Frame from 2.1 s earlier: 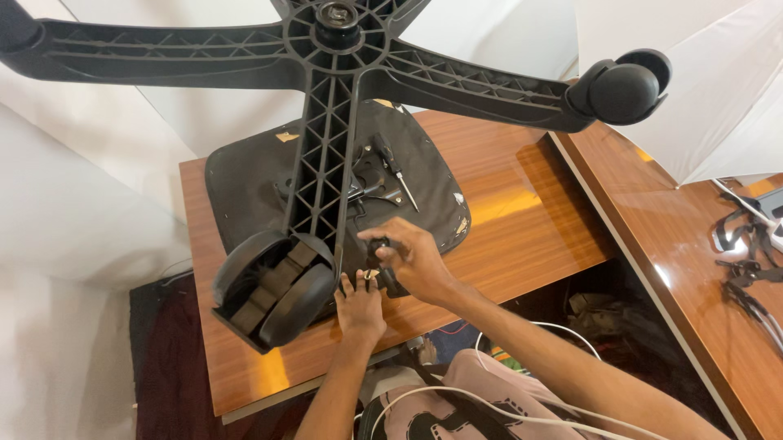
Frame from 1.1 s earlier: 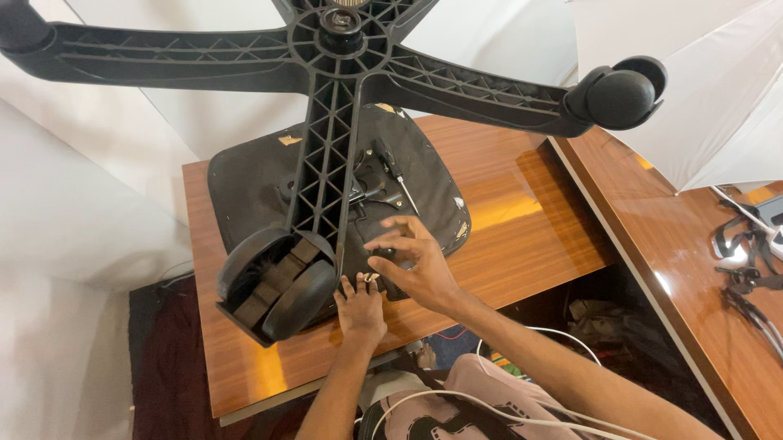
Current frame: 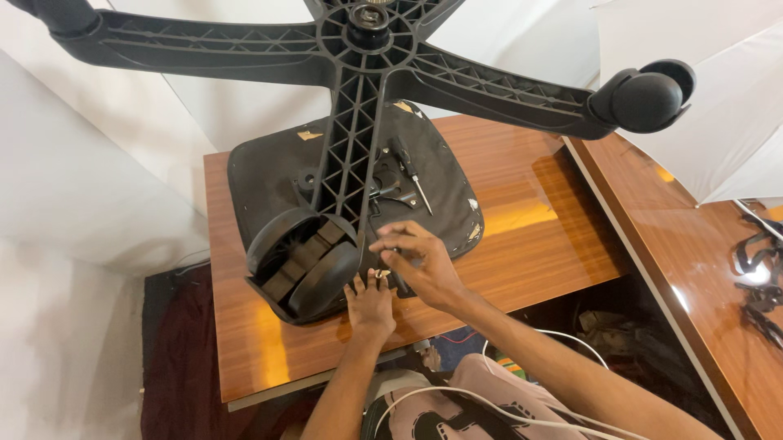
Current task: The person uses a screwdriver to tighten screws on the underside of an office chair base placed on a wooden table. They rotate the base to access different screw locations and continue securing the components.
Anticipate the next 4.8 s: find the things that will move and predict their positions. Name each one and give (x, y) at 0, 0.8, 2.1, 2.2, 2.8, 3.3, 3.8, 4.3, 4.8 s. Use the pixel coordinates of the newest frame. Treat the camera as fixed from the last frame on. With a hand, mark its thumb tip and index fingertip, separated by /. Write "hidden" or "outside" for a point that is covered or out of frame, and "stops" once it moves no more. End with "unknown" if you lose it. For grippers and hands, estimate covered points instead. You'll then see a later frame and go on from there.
black-handled screwdriver: (394, 254) (383, 258) (391, 244) (392, 243) (389, 244) (390, 247) (398, 252) (393, 249) (388, 281)
left hand: (381, 317)/(380, 275) (378, 316)/(380, 273) (377, 320)/(378, 278) (378, 321)/(378, 278) (379, 323)/(380, 277) (384, 323)/(381, 276) (392, 319)/(386, 274) (401, 306)/(387, 273) (407, 309)/(383, 274)
right hand: (388, 255)/(375, 246) (378, 258)/(369, 247) (391, 245)/(378, 230) (395, 240)/(379, 227) (392, 243)/(377, 228) (389, 243)/(379, 232) (395, 244)/(382, 235) (384, 253)/(377, 247) (380, 289)/(367, 285)

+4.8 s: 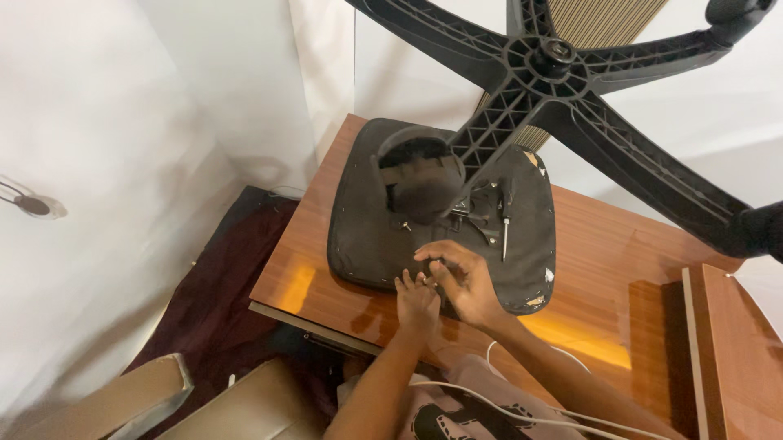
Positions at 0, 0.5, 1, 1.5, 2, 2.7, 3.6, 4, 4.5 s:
black-handled screwdriver: (440, 266) (459, 271) (467, 248) (461, 237) (457, 246) stops
right hand: (430, 268)/(421, 259) (462, 263)/(444, 249) (467, 252)/(461, 229) (462, 237)/(458, 222) (446, 245)/(449, 238) (454, 245)/(452, 240) (466, 234)/(456, 229) (466, 244)/(468, 231) (468, 246)/(464, 231)

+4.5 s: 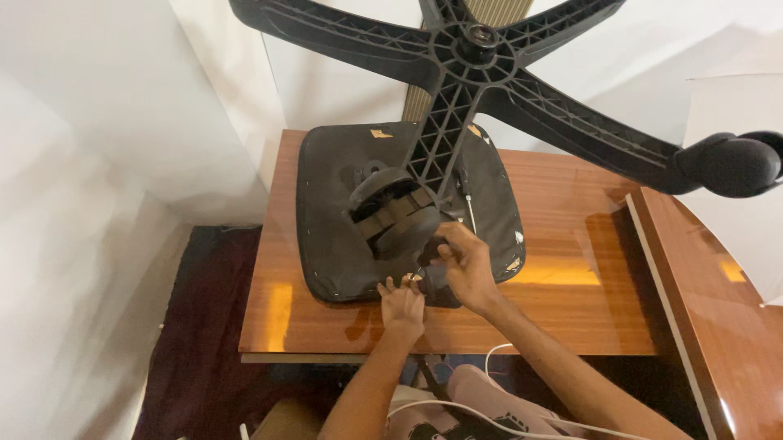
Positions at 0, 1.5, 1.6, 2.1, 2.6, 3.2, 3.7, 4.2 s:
black-handled screwdriver: (431, 251) (426, 252) (427, 253) (426, 254) (422, 257) (422, 254) (415, 257) (415, 259)
left hand: (416, 327)/(409, 282) (413, 312)/(410, 267) (417, 319)/(412, 272) (415, 315)/(410, 279) (416, 320)/(408, 281) (409, 320)/(408, 270) (412, 315)/(410, 277) (422, 302)/(412, 278)
right hand: (439, 246)/(431, 234) (417, 261)/(422, 228) (415, 262)/(426, 230) (413, 267)/(426, 234) (410, 267)/(422, 235) (413, 265)/(421, 232) (410, 269)/(410, 240) (406, 274)/(413, 252)

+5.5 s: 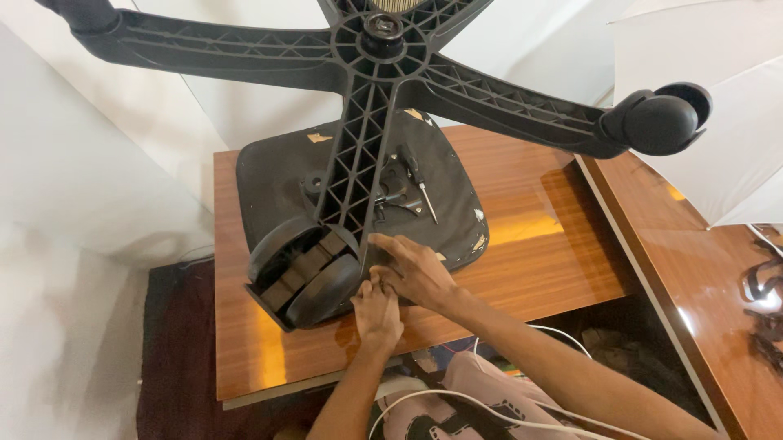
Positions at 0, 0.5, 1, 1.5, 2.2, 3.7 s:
black-handled screwdriver: (379, 258) (386, 255) (392, 254) (378, 266) (389, 271) (387, 259)
right hand: (376, 271)/(373, 235) (381, 269)/(381, 230) (386, 266)/(387, 226) (370, 279)/(367, 243) (379, 276)/(385, 252) (376, 270)/(382, 232)

